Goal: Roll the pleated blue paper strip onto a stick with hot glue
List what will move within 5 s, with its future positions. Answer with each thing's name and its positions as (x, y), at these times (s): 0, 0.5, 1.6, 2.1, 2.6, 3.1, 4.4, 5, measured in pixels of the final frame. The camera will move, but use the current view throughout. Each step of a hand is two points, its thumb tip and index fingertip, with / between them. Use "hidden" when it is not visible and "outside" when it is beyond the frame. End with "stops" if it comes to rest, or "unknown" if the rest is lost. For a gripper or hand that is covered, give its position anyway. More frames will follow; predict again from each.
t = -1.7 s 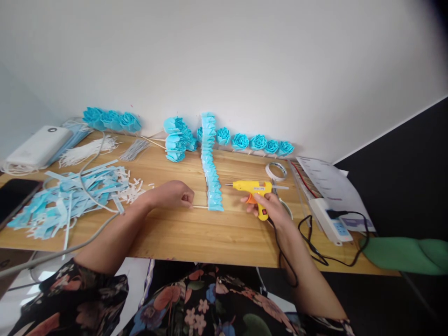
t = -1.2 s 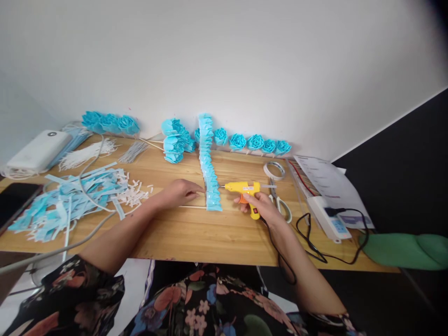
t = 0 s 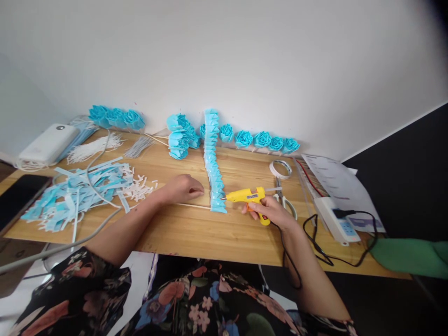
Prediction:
yellow hot glue gun: (250, 196) (247, 198) (246, 199) (248, 197) (249, 197) (251, 195) (252, 185) (254, 186)
thin wooden stick: (190, 205) (194, 205) (194, 204) (193, 204) (194, 204) (194, 204) (196, 195) (196, 195)
left hand: (203, 193)/(201, 196) (199, 208)/(199, 204) (198, 206)/(192, 206) (199, 206)/(192, 206) (197, 206)/(192, 205) (196, 205)/(192, 205) (197, 195)/(196, 198) (196, 194)/(195, 197)
right hand: (249, 204)/(243, 212) (245, 206)/(242, 214) (244, 207)/(241, 213) (246, 206)/(242, 212) (247, 206)/(244, 212) (248, 204)/(244, 210) (250, 195)/(246, 199) (250, 195)/(245, 198)

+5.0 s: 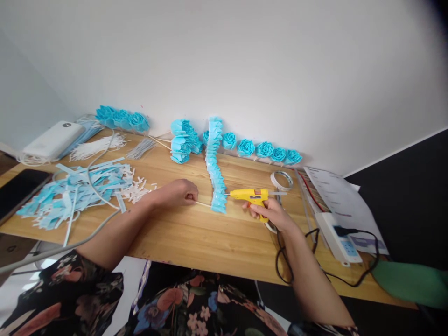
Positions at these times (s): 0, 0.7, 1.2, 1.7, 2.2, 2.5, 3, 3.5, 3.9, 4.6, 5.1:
yellow hot glue gun: (253, 196) (252, 193) (247, 195) (247, 194) (256, 186) (246, 190) (244, 192) (244, 192) (243, 192) (248, 182) (242, 184)
right hand: (249, 206)/(244, 207) (248, 203)/(242, 203) (243, 204)/(238, 203) (243, 204)/(238, 203) (251, 197)/(246, 193) (243, 201)/(237, 199) (241, 202)/(235, 200) (241, 202)/(235, 199) (240, 202)/(235, 199) (243, 189)/(240, 191) (238, 193)/(234, 194)

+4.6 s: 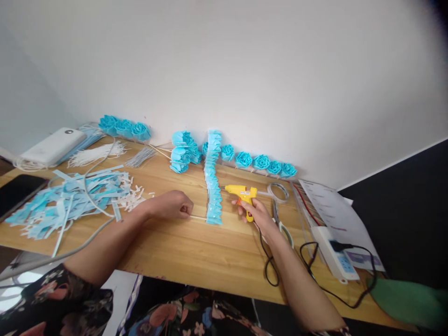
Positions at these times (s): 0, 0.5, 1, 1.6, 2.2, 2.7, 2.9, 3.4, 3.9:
right hand: (240, 201)/(237, 202) (235, 205)/(230, 205) (235, 204)/(231, 204) (238, 200)/(236, 199) (231, 202)/(229, 201) (232, 199)/(231, 197) (234, 201)/(233, 200) stops

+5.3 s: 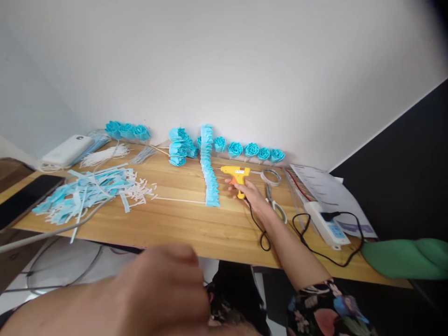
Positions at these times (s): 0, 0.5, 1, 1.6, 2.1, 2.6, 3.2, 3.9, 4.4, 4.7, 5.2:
yellow hot glue gun: (237, 173) (239, 166) (235, 169) (229, 169) (228, 169) (230, 167) (227, 163) (223, 167) stops
left hand: (198, 292)/(231, 292) (182, 201)/(184, 194) (180, 202)/(183, 196) (180, 200)/(179, 198) (180, 200)/(180, 198) (181, 200)/(178, 198) (186, 200)/(180, 197) (190, 192)/(181, 195) stops
right hand: (233, 185)/(229, 179) (237, 177)/(235, 174) (232, 181)/(229, 176) (226, 179)/(223, 178) (225, 178)/(224, 177) (226, 177)/(225, 175) (223, 173)/(222, 170) (221, 177)/(220, 176) stops

